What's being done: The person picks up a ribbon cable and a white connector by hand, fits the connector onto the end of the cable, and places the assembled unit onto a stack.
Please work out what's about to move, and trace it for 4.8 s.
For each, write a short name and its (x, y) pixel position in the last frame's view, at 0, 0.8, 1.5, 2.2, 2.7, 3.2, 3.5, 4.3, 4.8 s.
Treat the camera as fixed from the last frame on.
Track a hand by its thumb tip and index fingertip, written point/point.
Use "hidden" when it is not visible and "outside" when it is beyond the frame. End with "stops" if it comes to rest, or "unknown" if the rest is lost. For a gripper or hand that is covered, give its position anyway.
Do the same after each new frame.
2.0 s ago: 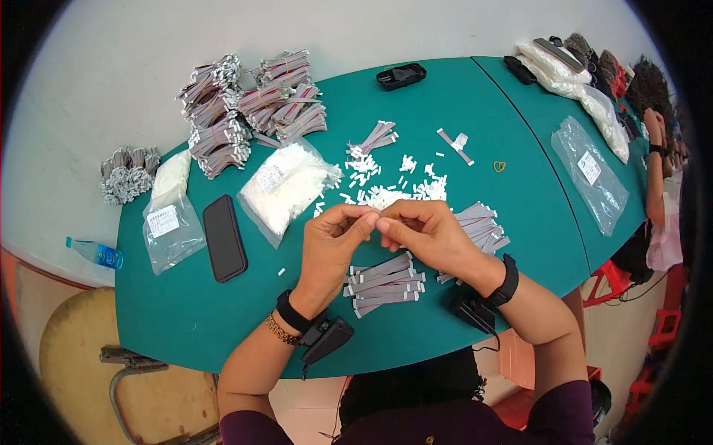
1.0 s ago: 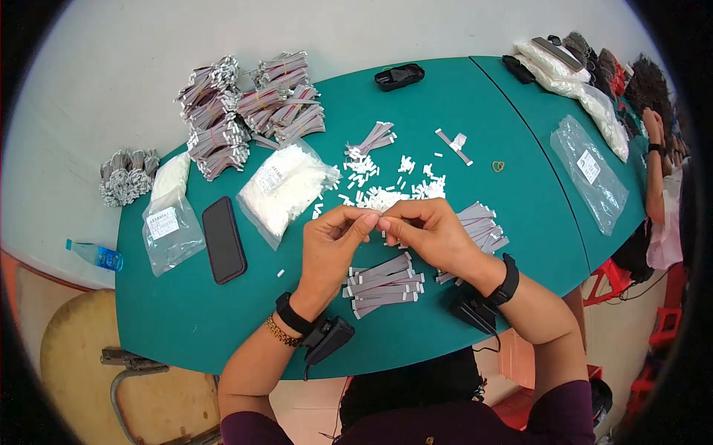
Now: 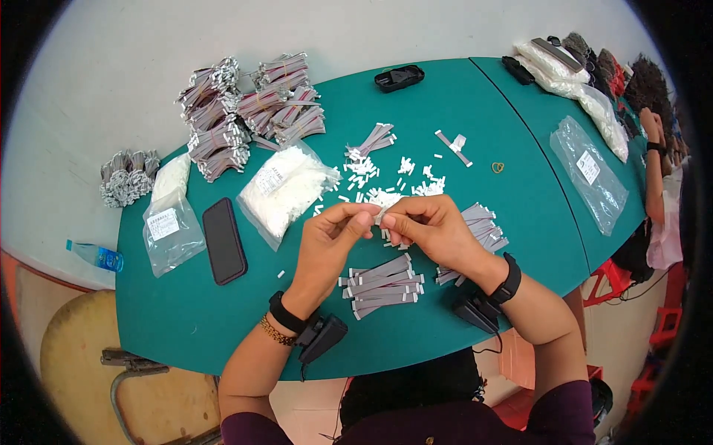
small white connector: hidden hidden (363, 215) (371, 219) (373, 222) (375, 226) stops
right hand: (388, 220)/(386, 232) (388, 221)/(387, 232) (395, 213)/(390, 224) (389, 225)/(385, 234) (387, 231)/(384, 239) stops

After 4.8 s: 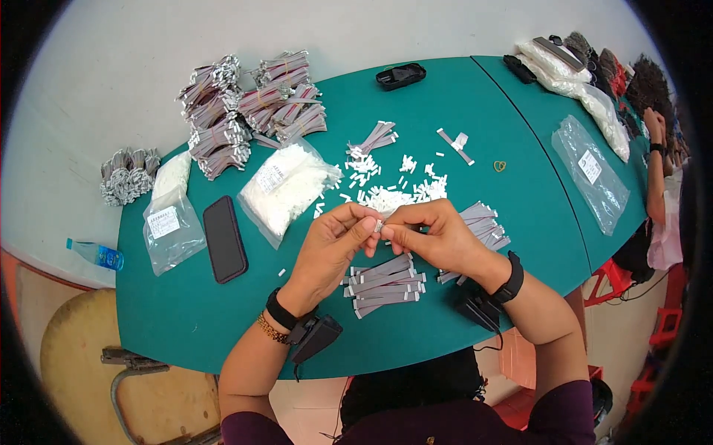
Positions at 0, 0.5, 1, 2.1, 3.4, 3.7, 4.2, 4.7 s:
grey ribbon cable: (383, 227) (383, 227) (383, 227) (384, 226) (383, 229) (380, 223) (374, 214) (395, 204)
small white connector: (378, 226) (379, 226) (379, 226) (379, 226) (380, 227) (368, 220) (349, 210) (383, 227)
left hand: (371, 220)/(380, 219) (374, 222)/(380, 220) (373, 221)/(379, 220) (374, 224)/(378, 222) (378, 227)/(371, 241) (379, 227)/(374, 242) (347, 203)/(352, 220) (387, 234)/(381, 237)
right hand: (388, 235)/(384, 240) (387, 235)/(387, 245) (387, 234)/(386, 244) (386, 233)/(389, 245) (383, 240)/(391, 255) (384, 237)/(391, 255) (393, 222)/(395, 233) (406, 195)/(405, 204)

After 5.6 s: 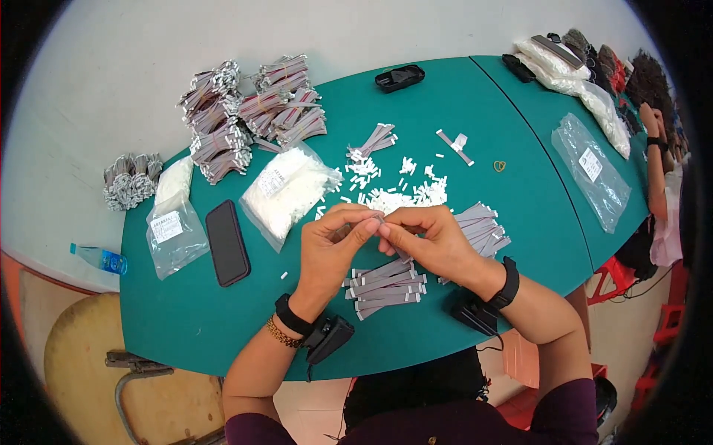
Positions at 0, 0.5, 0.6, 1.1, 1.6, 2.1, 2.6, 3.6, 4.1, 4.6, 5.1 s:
grey ribbon cable: (380, 219) (381, 222) (382, 222) (380, 223) (381, 222) (393, 210) (389, 217) (384, 226) (381, 231) stops
left hand: (374, 225)/(377, 215) (373, 223)/(377, 221) (373, 224)/(376, 221) (373, 223)/(375, 220) (375, 223)/(376, 220) (387, 250)/(382, 240) (375, 229)/(375, 225) (361, 225)/(367, 218) (363, 227)/(373, 218) stops
right hand: (385, 230)/(380, 238) (385, 232)/(378, 238) (386, 232)/(380, 238) (383, 230)/(378, 240) (385, 228)/(381, 241) (397, 211)/(392, 220) (395, 215)/(389, 225) (391, 227)/(385, 236) (389, 235)/(384, 243) stops

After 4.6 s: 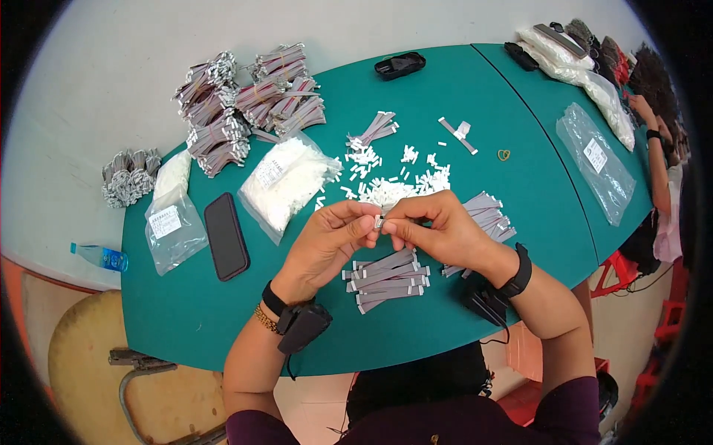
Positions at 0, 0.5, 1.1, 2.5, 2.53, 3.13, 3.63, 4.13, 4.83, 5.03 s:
small white connector: (378, 222) (377, 223) (378, 225) (381, 219) (380, 219) (384, 218) (370, 210) (375, 215) hidden hidden
left hand: (367, 220)/(376, 212) (367, 221)/(376, 212) (367, 222)/(376, 213) (378, 221)/(379, 212) (378, 221)/(379, 213) (379, 222)/(382, 213) (367, 207)/(373, 203) (370, 211)/(373, 208) (357, 250)/(355, 239) (366, 254)/(366, 246)
right hand: (390, 229)/(388, 237) (389, 228)/(389, 238) (388, 228)/(389, 239) (390, 225)/(396, 238) (390, 225)/(396, 238) (388, 226)/(394, 239) (392, 218)/(399, 236) (393, 220)/(400, 235) (418, 215)/(417, 210) (457, 208)/(454, 202)

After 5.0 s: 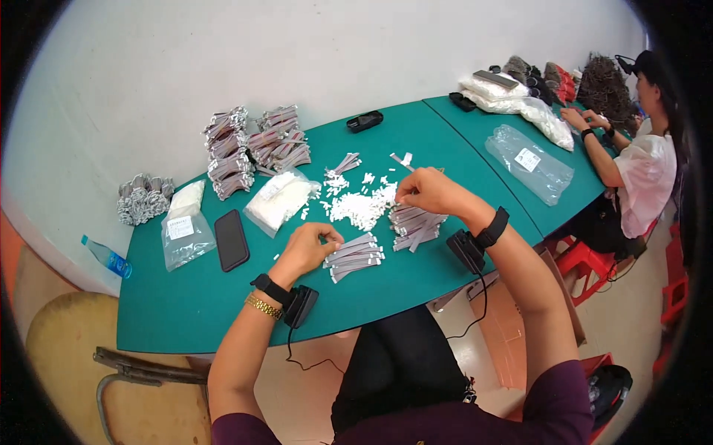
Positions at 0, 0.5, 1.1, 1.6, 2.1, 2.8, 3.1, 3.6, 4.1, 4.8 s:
grey ribbon cable: hidden (416, 235) (414, 214) (367, 209) (367, 214) (364, 218) stops
left hand: (338, 245)/(339, 241) (347, 241)/(347, 237) (359, 228)/(358, 224) (347, 214)/(346, 211) (347, 201)/(348, 200) (350, 207)/(352, 207) stops
right hand: (401, 205)/(400, 202) (424, 235)/(419, 230) (414, 217)/(414, 214) (363, 199)/(359, 201) (356, 202)/(353, 206) (358, 209)/(355, 216) (359, 209)/(354, 214) (358, 208)/(355, 216) stops

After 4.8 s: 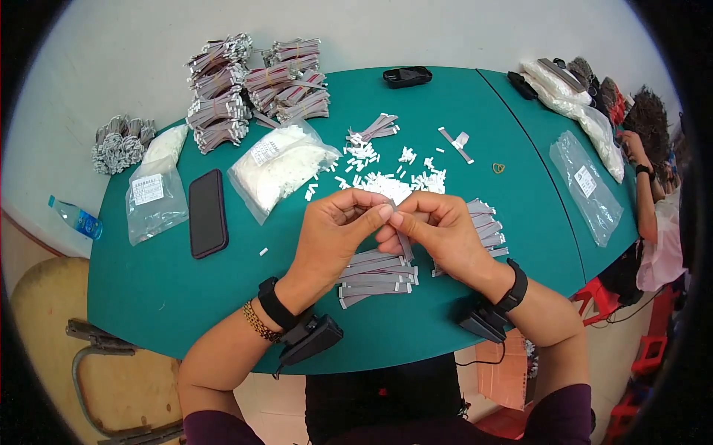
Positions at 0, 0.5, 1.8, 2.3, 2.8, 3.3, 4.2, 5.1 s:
grey ribbon cable: (401, 231) (399, 235) hidden (392, 218) (389, 220) stops
small white connector: hidden hidden (372, 198) (377, 205) (379, 211) (380, 214) (384, 218) (384, 220)
left hand: (384, 209)/(387, 206) (387, 209)/(388, 207) (369, 199)/(379, 189) (370, 204)/(374, 201) (370, 210)/(376, 205) (372, 210)/(383, 204) (376, 215)/(387, 210) (376, 216)/(388, 210)

